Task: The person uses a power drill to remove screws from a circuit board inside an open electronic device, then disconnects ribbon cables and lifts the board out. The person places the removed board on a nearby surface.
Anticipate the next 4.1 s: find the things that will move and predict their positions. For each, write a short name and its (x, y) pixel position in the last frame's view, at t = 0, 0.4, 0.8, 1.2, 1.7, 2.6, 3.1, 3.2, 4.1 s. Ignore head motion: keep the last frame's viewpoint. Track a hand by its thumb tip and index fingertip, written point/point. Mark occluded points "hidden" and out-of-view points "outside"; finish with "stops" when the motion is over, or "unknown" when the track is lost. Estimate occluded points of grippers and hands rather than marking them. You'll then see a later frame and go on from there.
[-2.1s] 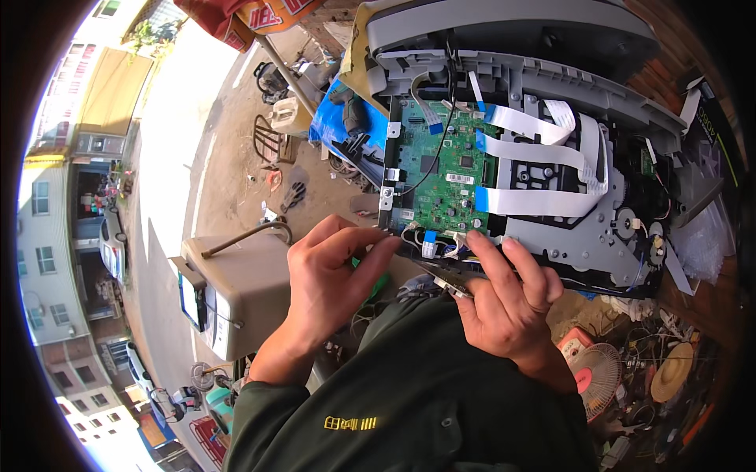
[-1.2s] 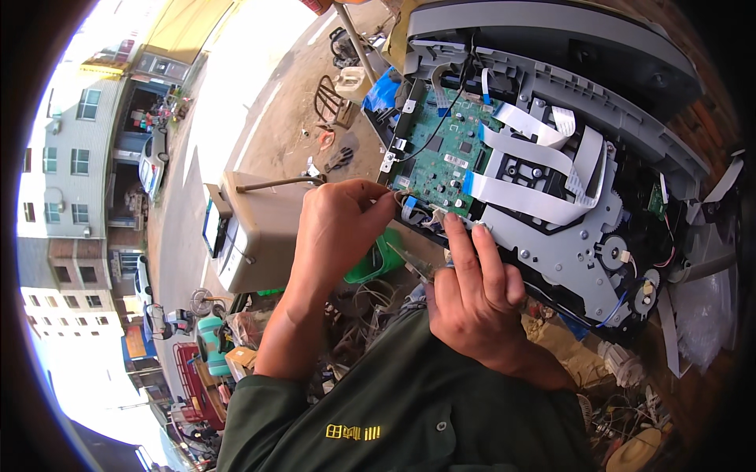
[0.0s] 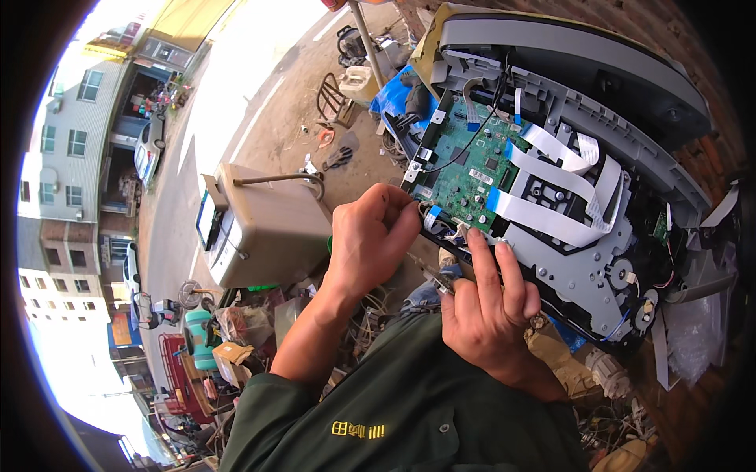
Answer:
loose green circuit board: (432, 275) (437, 280) (405, 328) (566, 380) (596, 296) hidden hidden hidden hidden
teal cordless power drill: (416, 96) (416, 96) (416, 96) (416, 96) (416, 96) (416, 96) (410, 77) (364, 83) (622, 402)
left hand: (412, 209)/(405, 209) (405, 210)/(403, 215) (368, 207)/(373, 205) (349, 203)/(355, 198) (359, 244)/(362, 239) (413, 105)/(397, 102) (407, 97)/(406, 100) (356, 100)/(369, 104) (403, 348)/(483, 319)
right hand: (461, 283)/(470, 299) (452, 287)/(467, 293) (434, 344)/(448, 336) (589, 382)/(584, 374) (607, 293)/(608, 302) (600, 376)/(600, 370) (517, 408)/(524, 401) (513, 371)/(523, 359) (456, 459)/(596, 275)

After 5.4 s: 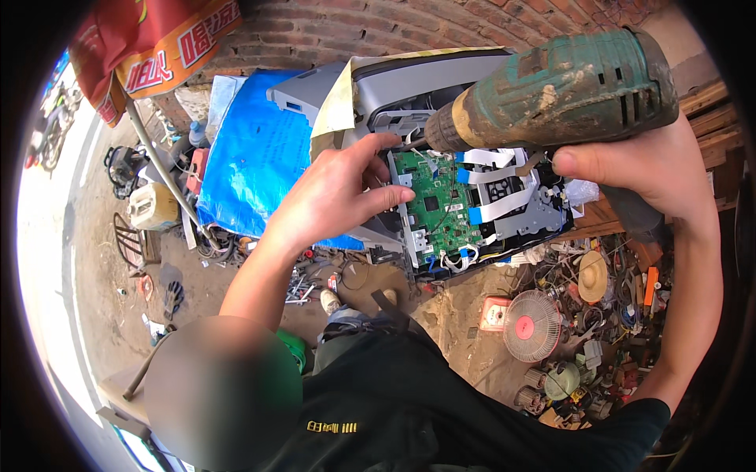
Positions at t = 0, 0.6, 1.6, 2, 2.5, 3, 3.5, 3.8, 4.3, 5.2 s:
teal cordless power drill: (561, 94) (540, 82) hidden hidden hidden hidden hidden hidden (612, 99) (585, 91)
left hand: (406, 198)/(394, 146) (404, 199)/(395, 156) (406, 198)/(385, 170) (397, 167)/(383, 158) (388, 162)/(379, 155) (386, 163)/(379, 156) (388, 152)/(377, 150) (380, 156)/(376, 151) (380, 142)/(376, 136) (488, 195)/(484, 182)
right hand: (563, 168)/(551, 84) (541, 156)/(525, 74) unknown

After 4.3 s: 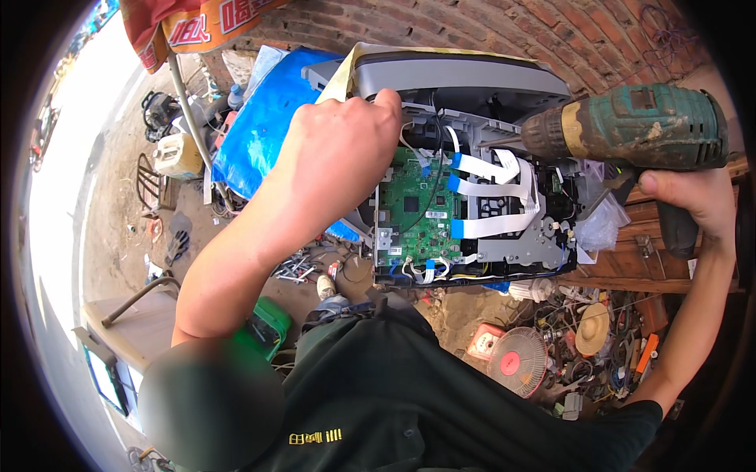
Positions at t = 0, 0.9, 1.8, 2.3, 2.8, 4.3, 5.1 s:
teal cordless power drill: (638, 126) (608, 111) (605, 113) (602, 115) (598, 108) (600, 96) (602, 138)
left hand: (371, 131)/(369, 124) (483, 210)/(480, 195) (498, 224)/(488, 215) (495, 226)/(485, 217) (496, 226)/(486, 220) (454, 152)/(458, 129) (436, 148)/(430, 141)
right hand: (646, 180)/(637, 116) (616, 168)/(603, 103) (613, 172)/(602, 111) (611, 170)/(601, 111) (617, 170)/(587, 103) (613, 183)/(562, 113) (598, 203)/(588, 131)

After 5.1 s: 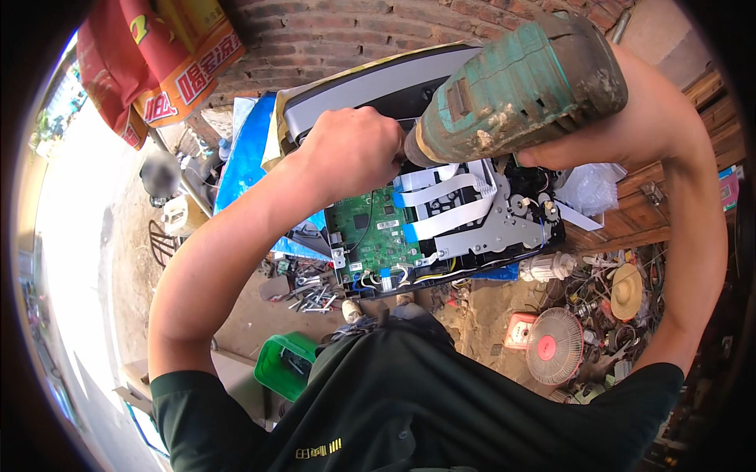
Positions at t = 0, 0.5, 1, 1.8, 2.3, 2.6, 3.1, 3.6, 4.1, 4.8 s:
teal cordless power drill: (520, 94) (569, 123) (626, 219) (581, 284) (564, 317) (538, 302) (546, 281) (559, 291) (570, 277) (634, 265)
left hand: (382, 161)/(376, 156) (392, 164)/(386, 159) (389, 154)/(388, 146) (305, 269)/(311, 266) (361, 301)/(344, 294) (364, 298)/(348, 294) (359, 304)/(347, 296) (407, 270)/(400, 263) (410, 267)/(402, 266) (407, 263)/(401, 258)
right hand: (540, 167)/(500, 94) (580, 204)/(561, 112) (621, 259)/(612, 165) (577, 286)/(564, 223) (537, 318)/(543, 236) (521, 312)/(515, 243) (530, 328)/(508, 239) (541, 336)/(520, 238) (557, 330)/(537, 226) (619, 317)/(626, 225)

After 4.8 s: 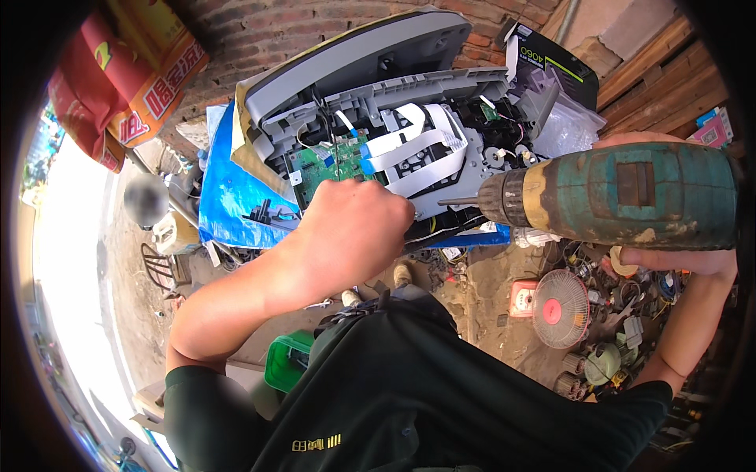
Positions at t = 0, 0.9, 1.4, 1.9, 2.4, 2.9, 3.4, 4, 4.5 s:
teal cordless power drill: (626, 197) (561, 233) (444, 239) (371, 305) (278, 306) (312, 290) (308, 264) (351, 281) (359, 300)
left hand: (386, 232)/(379, 229) (291, 278)/(292, 269) (346, 258)/(336, 251) (344, 255)/(331, 259) (343, 256)/(327, 262) (336, 256)/(313, 241) (335, 251)/(302, 253) (334, 261)/(326, 247) (320, 260)/(317, 247)
right hand: (620, 258)/(609, 155) (558, 293)/(519, 172) (478, 327)/(414, 191) (445, 397)/(317, 226) (334, 422)/(237, 256) (359, 406)/(273, 237) (365, 417)/(288, 217) (423, 445)/(303, 238) (481, 439)/(293, 252)

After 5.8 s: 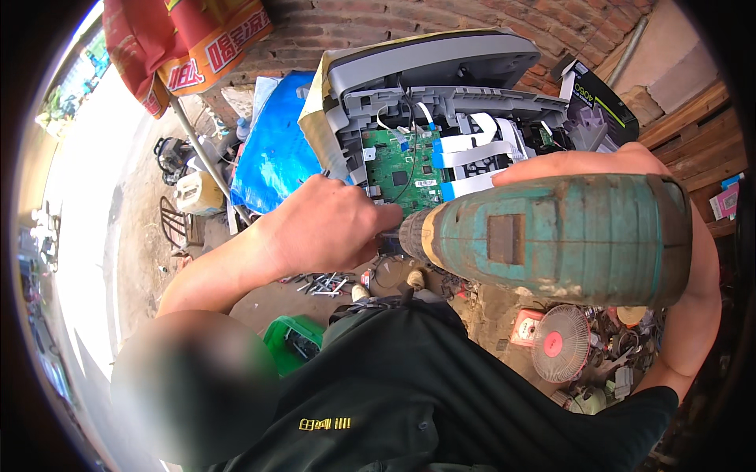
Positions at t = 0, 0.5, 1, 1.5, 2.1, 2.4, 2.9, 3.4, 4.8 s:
teal cordless power drill: (553, 238) (534, 205) (515, 228) (506, 221) (513, 205) (583, 216) (625, 291) (645, 297) (628, 341)
left hand: (367, 240)/(374, 221) (373, 237)/(383, 217) (373, 241)/(384, 219) (377, 239)/(380, 220) (381, 243)/(366, 232) (384, 239)/(383, 224) (384, 232)/(380, 223) (380, 235)/(377, 222) (308, 157)/(309, 158)
right hand: (560, 332)/(493, 193) (538, 279)/(481, 164) (545, 285)/(488, 154) (540, 277)/(474, 156) (590, 243)/(534, 149) (592, 252)/(548, 173) (619, 275)/(615, 222) (636, 293)/(644, 262) (594, 341)/(591, 323)

